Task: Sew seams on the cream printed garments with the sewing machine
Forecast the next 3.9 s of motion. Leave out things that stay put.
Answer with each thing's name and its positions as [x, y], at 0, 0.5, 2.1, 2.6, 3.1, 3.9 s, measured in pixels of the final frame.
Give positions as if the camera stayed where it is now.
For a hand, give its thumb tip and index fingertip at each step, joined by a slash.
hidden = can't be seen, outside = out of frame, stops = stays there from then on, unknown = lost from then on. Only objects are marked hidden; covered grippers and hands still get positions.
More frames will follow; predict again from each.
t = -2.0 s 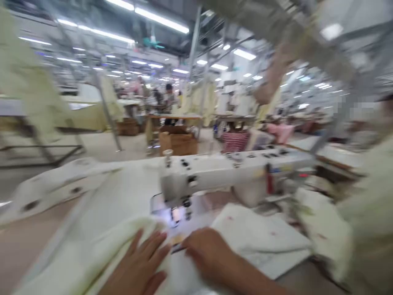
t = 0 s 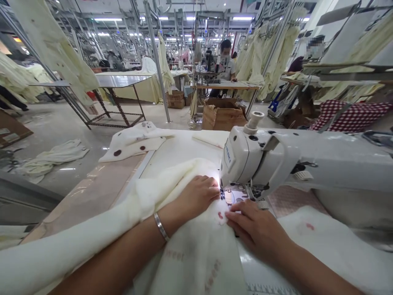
cream printed garment: [160, 213] [169, 200] [157, 196] [159, 187] [157, 190] [157, 194]
left hand: [220, 193]/[216, 197] [216, 179]/[217, 175] [221, 220]/[219, 212] [218, 206]/[221, 194] [219, 210]/[222, 200] [218, 211]/[221, 204]
right hand: [234, 219]/[227, 215] [241, 201]/[241, 207] [232, 220]/[234, 227] [228, 212]/[228, 213] unknown

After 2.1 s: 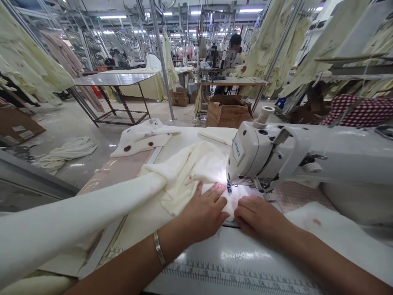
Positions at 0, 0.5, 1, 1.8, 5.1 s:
cream printed garment: [166, 188] [168, 180] [166, 184] [166, 187] [98, 265]
left hand: [228, 213]/[226, 205] [225, 200]/[227, 189] [226, 203]/[228, 194] [225, 204]/[227, 198] [81, 192]/[98, 183]
right hand: [238, 212]/[240, 219] [234, 205]/[234, 207] unknown

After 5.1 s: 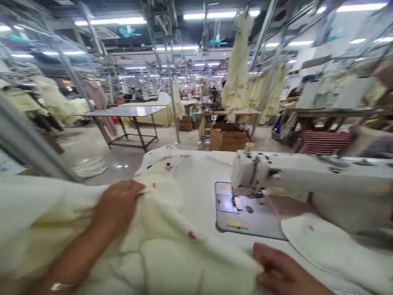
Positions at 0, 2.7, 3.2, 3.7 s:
cream printed garment: [150, 242] [155, 236] [158, 231] [156, 227]
cream fabric facing piece: [335, 250] [335, 250] [299, 231] [254, 250]
left hand: [136, 194]/[143, 191] [247, 234]/[238, 208] [289, 276]/[267, 240] [217, 227]/[218, 224]

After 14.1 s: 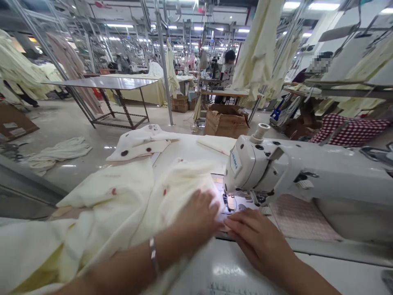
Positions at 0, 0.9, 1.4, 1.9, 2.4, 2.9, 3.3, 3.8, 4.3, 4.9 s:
cream printed garment: [126, 221] hidden outside [121, 242] [126, 234] [126, 233] [136, 219] [140, 218] [140, 216] [140, 210]
right hand: [236, 233]/[226, 227] outside outside/[234, 259] outside/[227, 294] [228, 280]/[223, 277] [241, 265]/[234, 268] [240, 245]/[234, 249] [242, 258]/[230, 262] [239, 257]/[228, 259] [227, 225]/[223, 221]

